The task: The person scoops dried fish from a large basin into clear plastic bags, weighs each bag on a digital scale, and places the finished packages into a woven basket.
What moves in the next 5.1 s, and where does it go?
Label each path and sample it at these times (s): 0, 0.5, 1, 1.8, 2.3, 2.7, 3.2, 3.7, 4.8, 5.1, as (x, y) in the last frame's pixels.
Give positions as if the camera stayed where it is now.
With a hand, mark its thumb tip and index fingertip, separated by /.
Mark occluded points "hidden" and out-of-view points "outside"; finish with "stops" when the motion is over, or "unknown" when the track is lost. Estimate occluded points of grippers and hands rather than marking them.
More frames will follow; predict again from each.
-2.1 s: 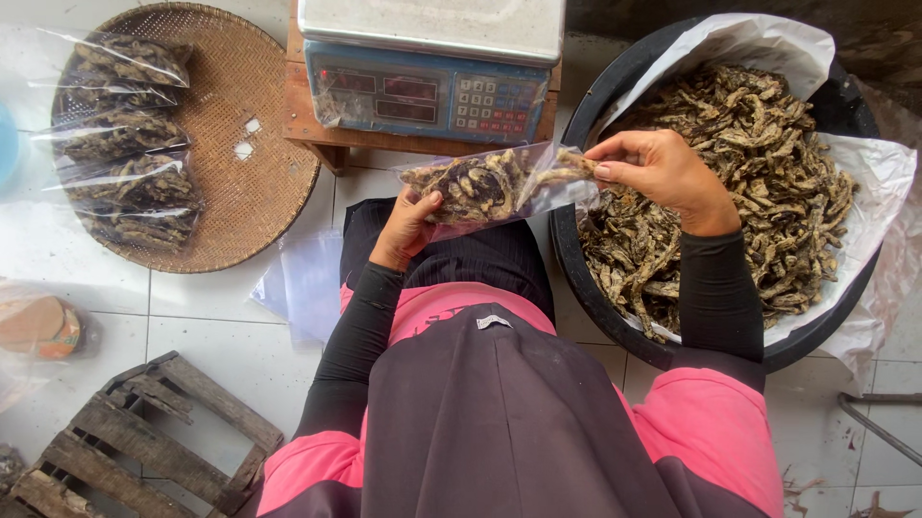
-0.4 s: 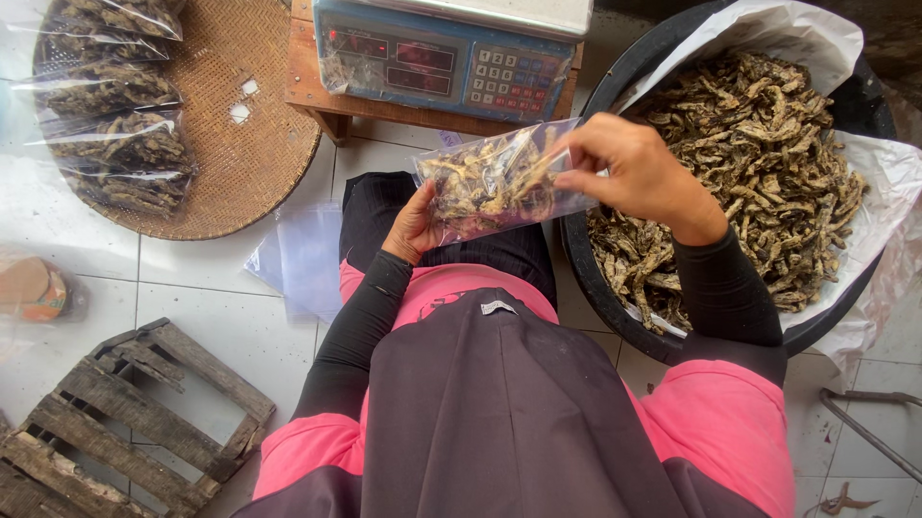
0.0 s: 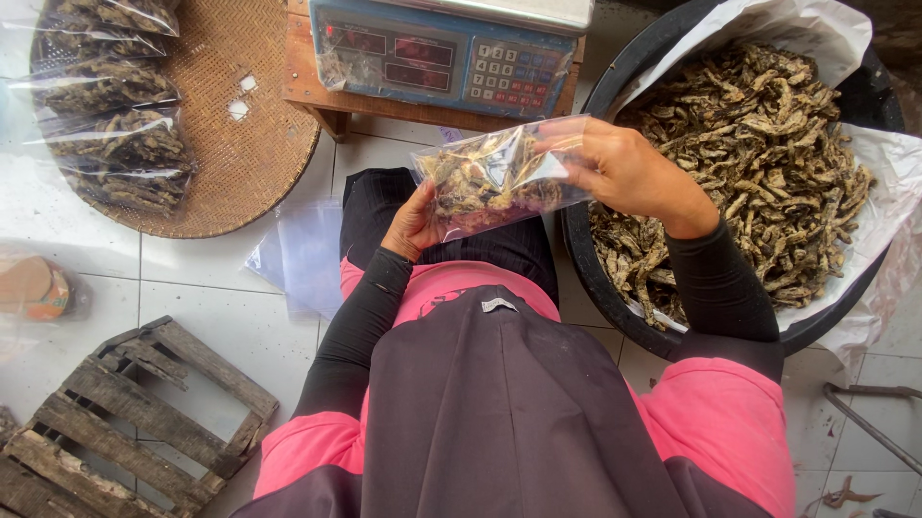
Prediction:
clear plastic bag of dried fish: (494, 176) (493, 196) (507, 148) outside outside stops
small bunch of dried fish pieces: hidden hidden hidden hidden hidden hidden hidden (689, 144) (654, 138) (648, 137)
left hand: (431, 181)/(457, 168) (435, 171)/(474, 172) (398, 110)/(470, 113) outside (318, 122)/(298, 108) (405, 213)/(393, 198) (410, 205)/(401, 190) stops
right hand: (555, 172)/(535, 141) (540, 208)/(519, 172) (564, 76)/(544, 73) outside outside (627, 172)/(646, 150) (619, 176)/(634, 170) (696, 147)/(702, 139) (647, 152)/(663, 143) (647, 142)/(657, 134)

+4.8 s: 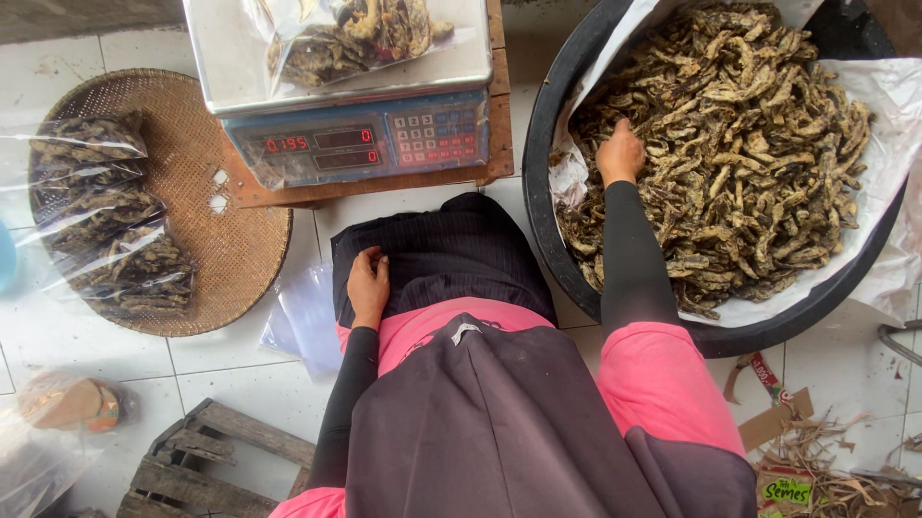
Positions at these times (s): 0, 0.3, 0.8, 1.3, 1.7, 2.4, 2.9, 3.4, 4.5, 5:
small bunch of dried fish pieces: (609, 129) (606, 126) (562, 24) outside outside (442, 17) hidden hidden hidden hidden
right hand: (610, 141)/(624, 127) (606, 132)/(615, 121) (578, 32)/(576, 8) outside outside outside outside (602, 147)/(619, 120) (597, 155)/(608, 143) (639, 118)/(640, 108)

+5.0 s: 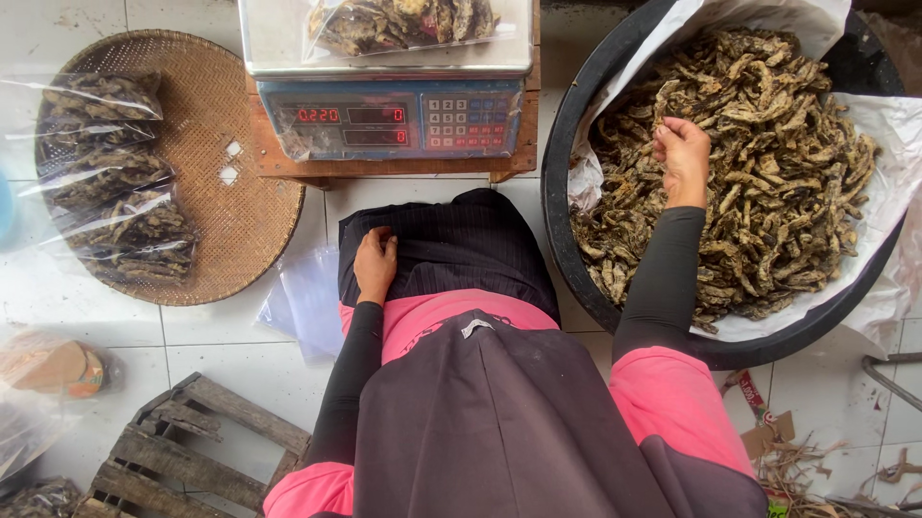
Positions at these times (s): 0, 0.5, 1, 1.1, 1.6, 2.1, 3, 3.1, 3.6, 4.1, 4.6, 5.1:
slender dried fish piece: (661, 109) (613, 152) outside outside outside outside outside outside hidden hidden hidden hidden
left hand: (393, 237)/(387, 230) (392, 238)/(386, 231) (394, 236)/(388, 230) (394, 236)/(387, 229) (393, 234)/(387, 228) (393, 235)/(387, 228) (432, 236)/(430, 226) (436, 240)/(435, 230) (418, 241)/(415, 233) stops
right hand: (658, 126)/(659, 116) (619, 163)/(625, 152) (588, 26)/(608, 9) (559, 8)/outside outside outside (627, 186)/(631, 182) (621, 185)/(625, 182) (625, 130)/(632, 119) (616, 154)/(613, 133) (621, 167)/(621, 154) (614, 131)/(623, 126)

